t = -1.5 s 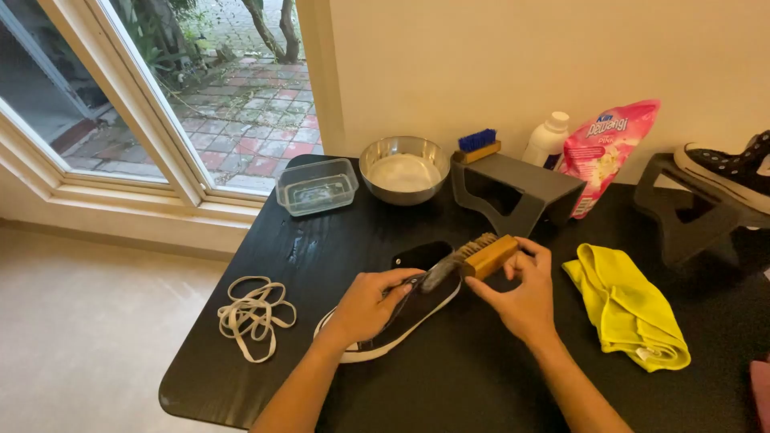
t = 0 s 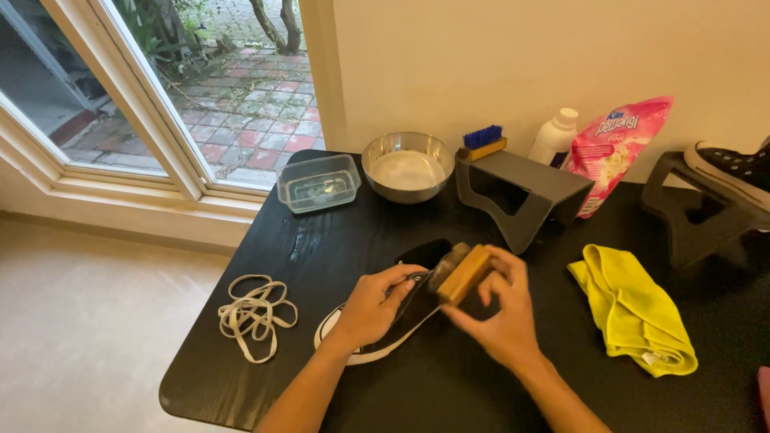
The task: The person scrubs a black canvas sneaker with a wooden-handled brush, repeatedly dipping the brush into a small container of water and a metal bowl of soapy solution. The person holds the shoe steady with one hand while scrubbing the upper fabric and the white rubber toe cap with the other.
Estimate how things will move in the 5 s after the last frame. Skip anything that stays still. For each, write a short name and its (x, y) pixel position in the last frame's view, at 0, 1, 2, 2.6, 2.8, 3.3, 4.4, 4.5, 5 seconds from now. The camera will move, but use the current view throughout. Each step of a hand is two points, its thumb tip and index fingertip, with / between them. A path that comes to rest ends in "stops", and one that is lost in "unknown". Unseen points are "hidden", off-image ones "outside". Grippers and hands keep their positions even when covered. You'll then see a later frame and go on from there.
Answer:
wooden brush with brown bristles: (461, 273) (477, 269) (452, 288) (438, 298) (486, 256) (434, 304) (443, 284) (436, 292) (449, 281)
black canvas sneaker with white toe cap: (391, 309) (393, 311) (395, 300) (397, 296) (398, 295) (398, 300) (394, 296) (394, 297) (370, 312)
left hand: (410, 281)/(428, 272) (415, 279)/(427, 271) (403, 278)/(417, 270) (411, 278)/(432, 275) (409, 277)/(421, 269) (414, 277)/(428, 269) (410, 278)/(426, 269) (410, 277)/(427, 270) (438, 411)/(517, 395)
right hand: (448, 307)/(487, 307) (465, 299)/(497, 301) (443, 323)/(474, 308) (428, 338)/(462, 321) (469, 284)/(507, 289) (429, 343)/(465, 327) (433, 326)/(466, 328) (428, 333)/(460, 333) (440, 335)/(458, 308)

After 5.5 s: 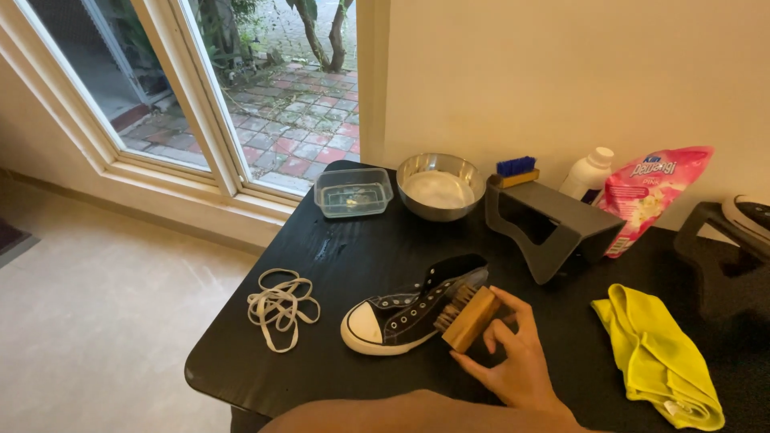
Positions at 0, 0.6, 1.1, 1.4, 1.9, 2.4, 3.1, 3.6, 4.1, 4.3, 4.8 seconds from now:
wooden brush with brown bristles: (468, 316) (485, 304) (503, 287) (506, 283) (466, 313) (503, 292) (512, 286) (473, 303) (453, 313) (493, 286) (485, 296)
left hand: outside (447, 285)/(456, 277) (440, 292)/(454, 282) (441, 287)/(459, 283) (438, 281)/(453, 285) (440, 279)/(451, 285) (434, 284)/(447, 288) (436, 287)/(451, 288) (429, 279)/(442, 281) (435, 287)/(447, 291) (436, 286)/(453, 286)
right hand: (460, 357)/(494, 356) (470, 337)/(507, 344) (483, 315)/(517, 325) (481, 308)/(516, 320) (460, 339)/(495, 339) (480, 323)/(518, 329) (492, 313)/(527, 321) (460, 335)/(501, 341) (451, 341)/(489, 341) (472, 322)/(512, 331) (470, 328)/(509, 337)

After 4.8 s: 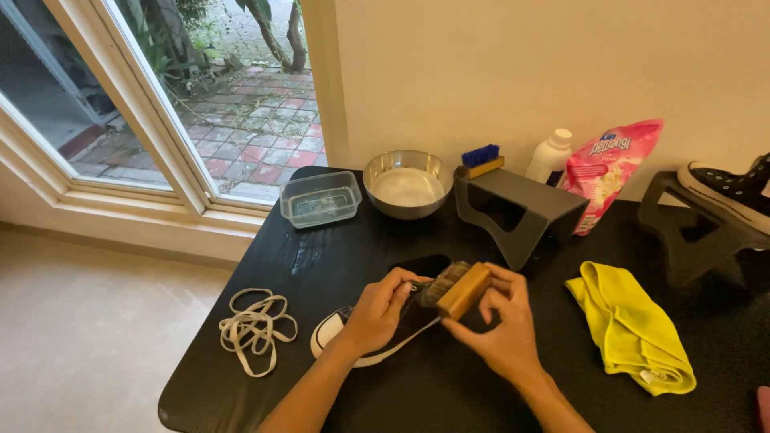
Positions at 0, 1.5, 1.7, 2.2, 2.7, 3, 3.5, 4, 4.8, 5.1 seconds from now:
wooden brush with brown bristles: (461, 290) (439, 317) (453, 303) (424, 325) (484, 283) (478, 287) (451, 305) (468, 292) stops
left hand: (411, 286)/(428, 284) (409, 287)/(425, 283) (411, 289)/(428, 286) (407, 285)/(424, 283) (415, 289)/(432, 286) (411, 288)/(427, 283) (415, 290)/(433, 284) outside unknown
right hand: (450, 323)/(489, 328) (438, 344)/(475, 341) (443, 335)/(484, 338) (414, 364)/(458, 357) (471, 311)/(513, 323) (465, 314)/(505, 323) (439, 337)/(478, 340) (454, 321)/(490, 327) (450, 321)/(493, 322) (453, 319)/(495, 322)

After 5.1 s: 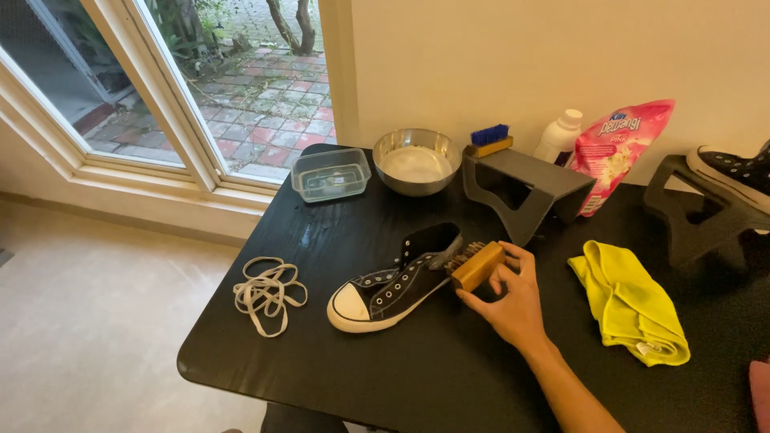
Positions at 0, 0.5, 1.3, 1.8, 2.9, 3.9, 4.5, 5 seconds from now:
wooden brush with brown bristles: (475, 265) (476, 261) (449, 283) (474, 263) (453, 192) (327, 175) (328, 161) (321, 141)
black canvas sneaker with white toe cap: (397, 285) (398, 285) (397, 285) (403, 283) (397, 277) (391, 290) (396, 293) (381, 280)
right hand: (461, 292)/(501, 295) (468, 290)/(501, 290) (443, 319)/(466, 303) (457, 290)/(493, 285) (449, 216)/(481, 199) (318, 183)/(340, 153) (316, 162)/(344, 145) (312, 127)/(346, 121)

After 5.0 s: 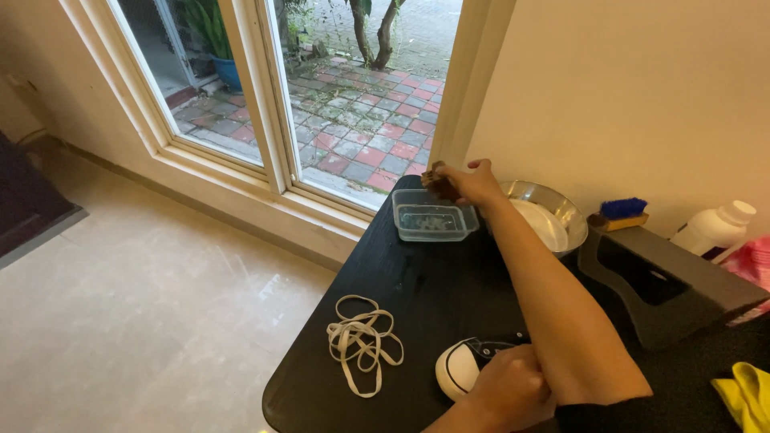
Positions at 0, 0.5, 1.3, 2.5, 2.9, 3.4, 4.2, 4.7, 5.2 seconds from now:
wooden brush with brown bristles: (440, 183) (512, 154) (584, 191) (601, 364) (611, 355) (576, 377) (622, 360) (587, 372) (588, 372)
black canvas sneaker with white toe cap: (502, 363) (519, 361) (534, 363) (525, 368) (529, 371) stops
left hand: (544, 379)/(532, 394) (554, 364)/(581, 354) (568, 362)/(582, 351) (541, 335)/(535, 332) (556, 348)/(549, 349) (555, 353)/(543, 354) (554, 363)/(553, 343) (562, 364)/(573, 347) (547, 357)/(562, 339)
right hand: (439, 169)/(468, 165) (529, 136)/(521, 138) (594, 175)/(590, 177) (606, 380)/(628, 349) (586, 383)/(649, 391) (563, 414)/(610, 415) (596, 388)/(653, 402) (566, 411)/(620, 416) (569, 406)/(621, 417)

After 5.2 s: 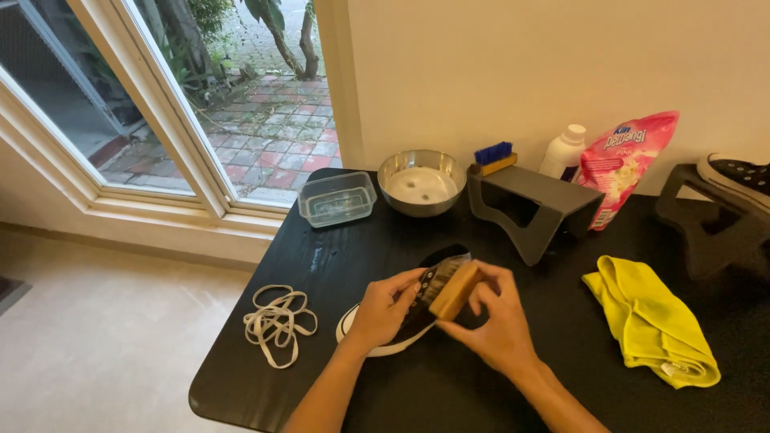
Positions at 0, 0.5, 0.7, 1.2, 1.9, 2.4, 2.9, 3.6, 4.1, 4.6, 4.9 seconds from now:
wooden brush with brown bristles: (452, 290) (440, 300) (450, 291) (434, 313) (441, 302) (433, 316) (487, 269) (482, 269) (459, 290) (481, 273) (490, 272)
left hand: (416, 286)/(430, 269) (418, 286)/(430, 273) (421, 286)/(430, 272) (418, 276)/(434, 269) (420, 280)/(426, 274) (421, 279)/(428, 276) (425, 286)/(430, 287) stops
right hand: (444, 322)/(478, 317) (437, 335)/(466, 328) (447, 325)/(477, 321) (434, 349)/(462, 339) (443, 335)/(472, 332) (439, 352)/(467, 344) (475, 301)/(516, 299) (467, 299)/(510, 299) (450, 325)/(490, 317) (466, 301)/(507, 302) (475, 300)/(515, 303)

